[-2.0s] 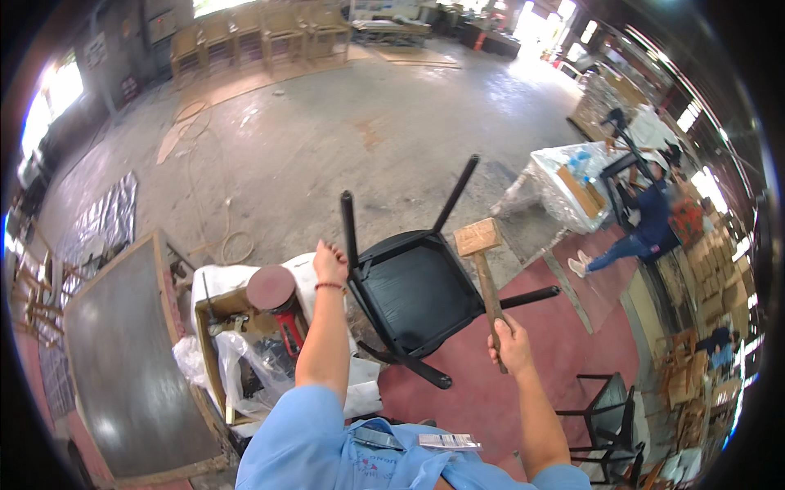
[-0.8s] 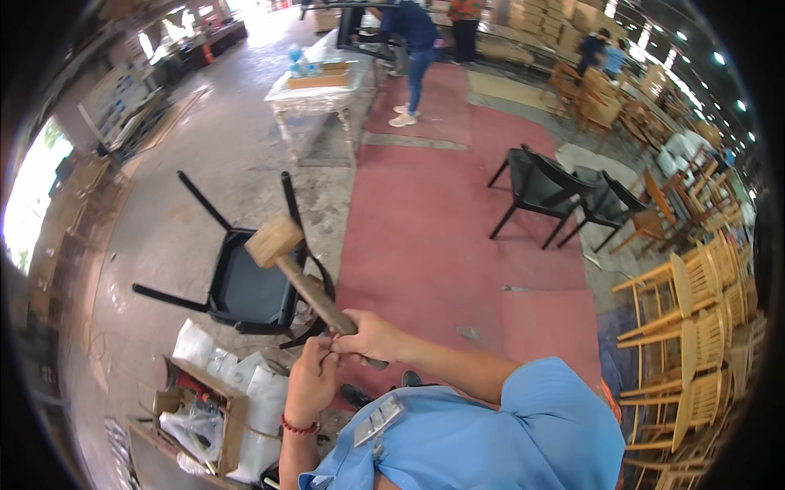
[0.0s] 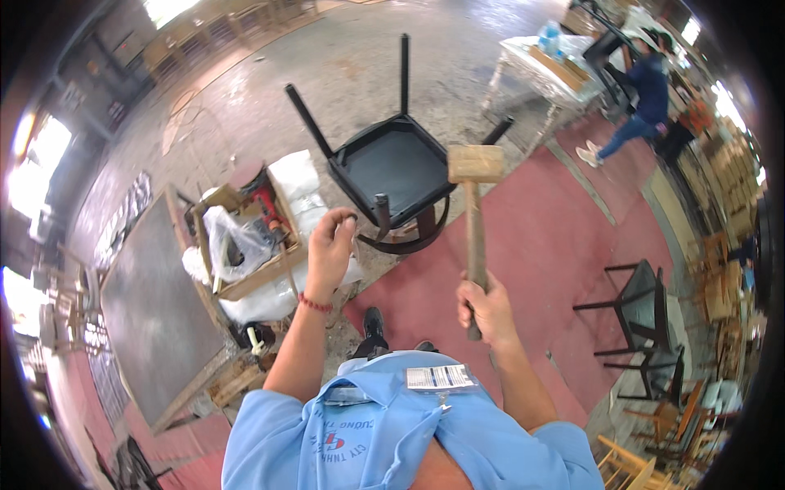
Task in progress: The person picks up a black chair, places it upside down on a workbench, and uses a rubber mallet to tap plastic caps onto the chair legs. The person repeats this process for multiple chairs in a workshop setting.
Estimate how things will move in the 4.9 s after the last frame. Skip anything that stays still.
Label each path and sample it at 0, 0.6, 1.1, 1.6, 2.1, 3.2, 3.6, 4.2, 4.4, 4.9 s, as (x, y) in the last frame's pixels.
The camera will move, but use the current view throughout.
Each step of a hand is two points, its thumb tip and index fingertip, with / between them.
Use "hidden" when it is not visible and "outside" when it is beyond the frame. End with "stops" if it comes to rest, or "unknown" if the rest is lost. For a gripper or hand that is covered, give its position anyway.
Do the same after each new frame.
wooden mallet: (475, 202) (455, 219) (433, 215) (428, 205) (420, 208) (483, 279) (426, 277) (269, 214) (244, 212) hidden
small black plastic cap: (350, 219) (379, 194) (382, 196) (382, 197) (380, 199) (381, 201) (381, 201) (381, 201) (381, 201) hidden
clear plastic bag of caps: (235, 245) (235, 245) (235, 245) (235, 245) (235, 245) (235, 245) (235, 245) (229, 241) (226, 237) (228, 219)
left hand: (355, 222)/(359, 215) (376, 193)/(385, 191) (382, 197)/(392, 193) (384, 198)/(394, 195) (386, 199)/(395, 195) (398, 207)/(393, 195) (275, 195)/(317, 190) (216, 234)/(221, 232) (211, 232)/(209, 226) (327, 184)/(332, 173)
right hand: (461, 280)/(463, 276) (458, 293)/(460, 296) (450, 286)/(454, 283) (453, 274)/(464, 254) (458, 276)/(467, 247) (498, 329)/(496, 318) (459, 325)/(453, 309) (307, 248)/(307, 231) (282, 247)/(280, 227) (424, 288)/(427, 286)

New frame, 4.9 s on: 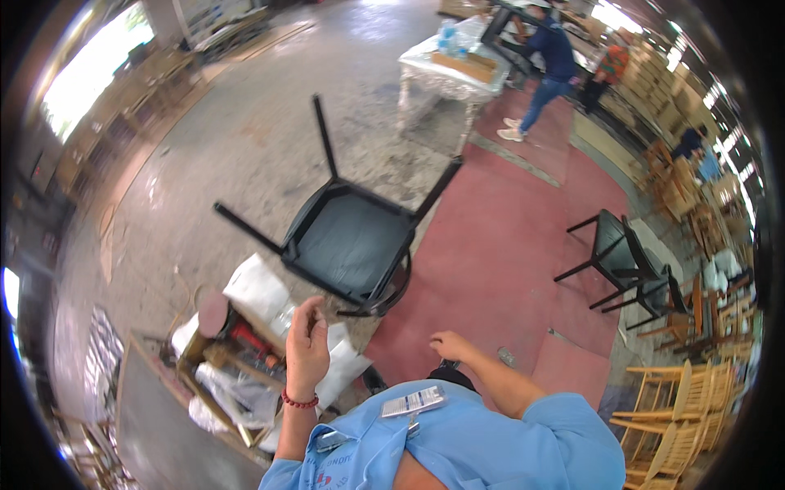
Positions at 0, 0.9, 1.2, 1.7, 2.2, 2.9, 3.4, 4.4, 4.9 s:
black wooden chair: (350, 243) (371, 226) (374, 214) (457, 145) (535, 135) (557, 174) (556, 189) stops
left hand: (318, 318)/(316, 303) (424, 204)/(416, 200) (409, 182)/(405, 184) (414, 43)/(418, 61) (410, 95)/(422, 102) (464, 199)/(448, 203) (479, 196)/(469, 196) (475, 434)/(469, 434) (508, 481)/(507, 476)
right hand: (430, 346)/(430, 340) (536, 304)/(534, 306) (535, 318)/(533, 324) (511, 147)/(495, 159) (595, 111)/(586, 108) (530, 155)/(527, 153) (519, 164)/(516, 155) (450, 348)/(434, 352) outside

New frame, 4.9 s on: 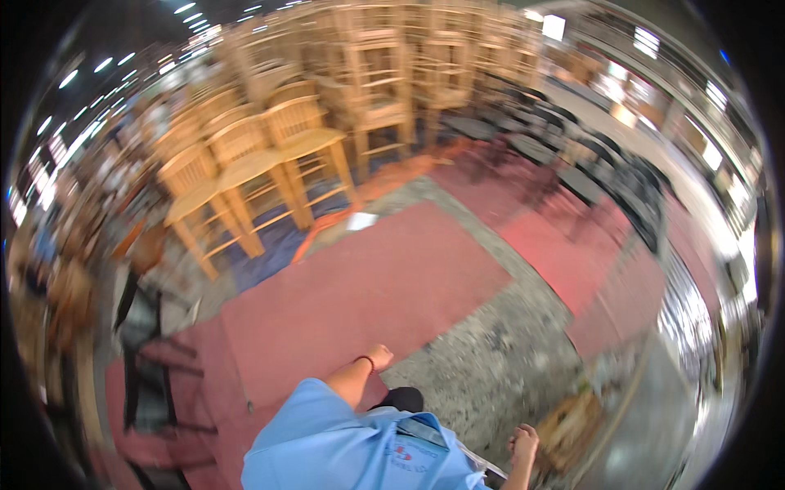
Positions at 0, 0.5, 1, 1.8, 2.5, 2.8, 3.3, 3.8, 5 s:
black wooden chair: (581, 185) (581, 185) (581, 185) (581, 185) (581, 182) (583, 182) (578, 187) (610, 198) (733, 287)
left hand: (391, 355)/(388, 358) (405, 317)/(403, 320) (492, 220)/(490, 226) (529, 176)/(527, 179) (532, 178)/(529, 180) (550, 155)/(547, 157) (557, 142)/(558, 149) (573, 146)/(575, 157) unknown
right hand: (517, 432)/(518, 425) (552, 321)/(549, 322) (576, 291)/(573, 293) (598, 233)/(596, 239) (611, 181)/(614, 186) (610, 181)/(612, 185) (609, 189)/(612, 194) (637, 177)/(641, 184) unknown

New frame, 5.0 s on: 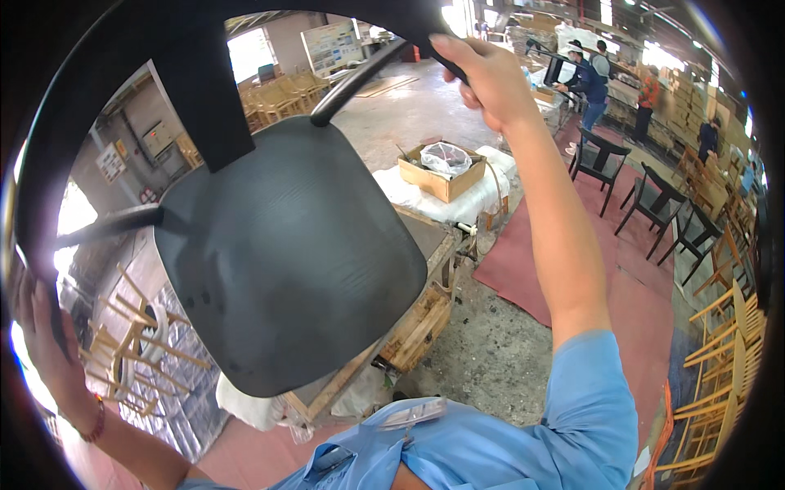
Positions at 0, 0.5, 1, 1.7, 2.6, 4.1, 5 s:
black wooden chair: (292, 251) (294, 185) (278, 207) (250, 218) (251, 220) (315, 225) (458, 201)
left hand: (48, 311)/(39, 272) (66, 203)/(66, 192) (73, 233)/(70, 223) (229, 300)/(227, 300) (233, 292)/(223, 291) (335, 317)/(325, 313) (284, 102)/(289, 112)
right hand: (439, 41)/(444, 66) (354, 14)/(331, 31) (358, 204)/(349, 212) (320, 180)/(313, 199) (322, 196)/(325, 185) (276, 34)/(265, 29) (628, 123)/(597, 115)

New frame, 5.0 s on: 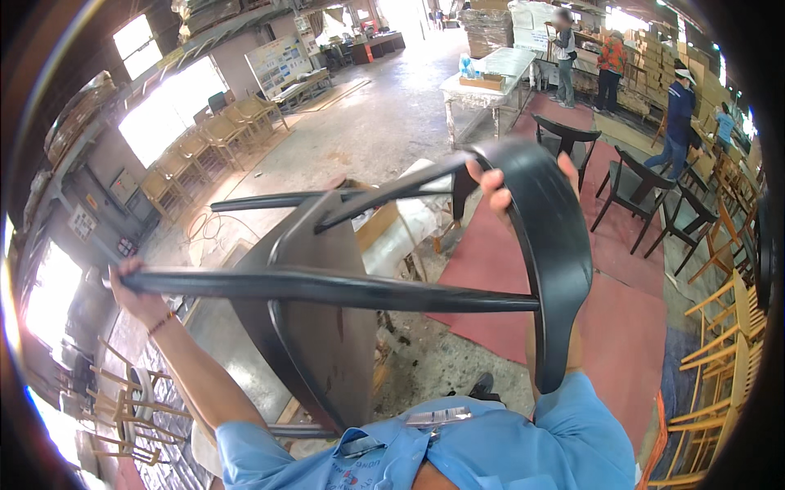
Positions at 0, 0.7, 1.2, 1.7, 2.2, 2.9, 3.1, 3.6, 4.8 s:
black wooden chair: (313, 306) (405, 166) (420, 146) (419, 176) stops
white-handled paint dauber: (372, 293) (372, 293) (372, 293) (372, 293) (372, 293) (373, 293) (372, 306) (393, 180) (437, 136)
left hand: (110, 267)/(118, 273) outside (418, 78)/(416, 82) (435, 173)/(430, 172) (438, 194)/(431, 198) (385, 294)/(378, 306) (382, 307)/(373, 320) (397, 190)/(394, 195) (445, 165)/(436, 164)
right hand: (567, 153)/(491, 156) (575, 171)/(551, 163) (538, 221)/(537, 230) (522, 208)/(524, 213) (491, 193)/(493, 197) (465, 207)/(467, 212) (458, 210)/(459, 215) (421, 160)/(409, 155) (439, 145)/(435, 141)

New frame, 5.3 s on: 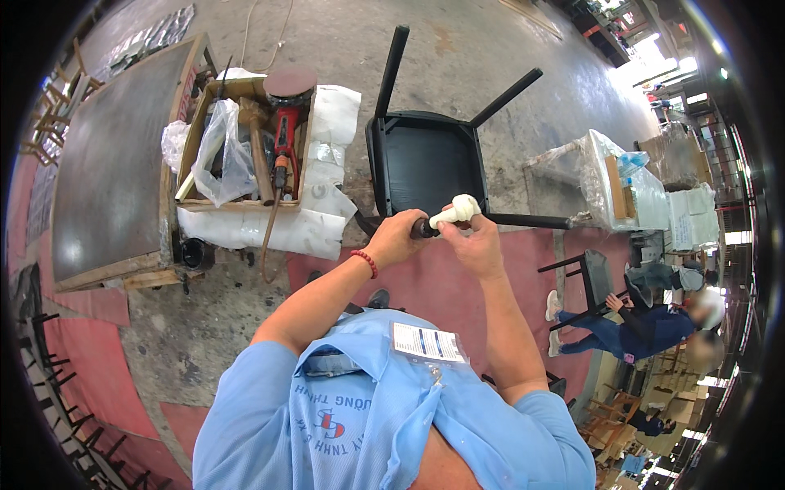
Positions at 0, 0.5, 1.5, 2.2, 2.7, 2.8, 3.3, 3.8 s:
white-handled paint dauber: (455, 212) (609, 252) (600, 228) (563, 64) (555, 59) (557, 60) (450, 1) (407, 5)
left hand: (431, 240)/(425, 222) (419, 230)/(411, 221) (413, 234)/(407, 224) stops
right hand: (443, 223)/(448, 210) (588, 244)/(586, 242) (576, 226)/(573, 228) (543, 67)/(544, 70) (536, 63)/(537, 65) (537, 63)/(538, 66) (430, 13)/(429, 15) (390, 18)/(391, 18)

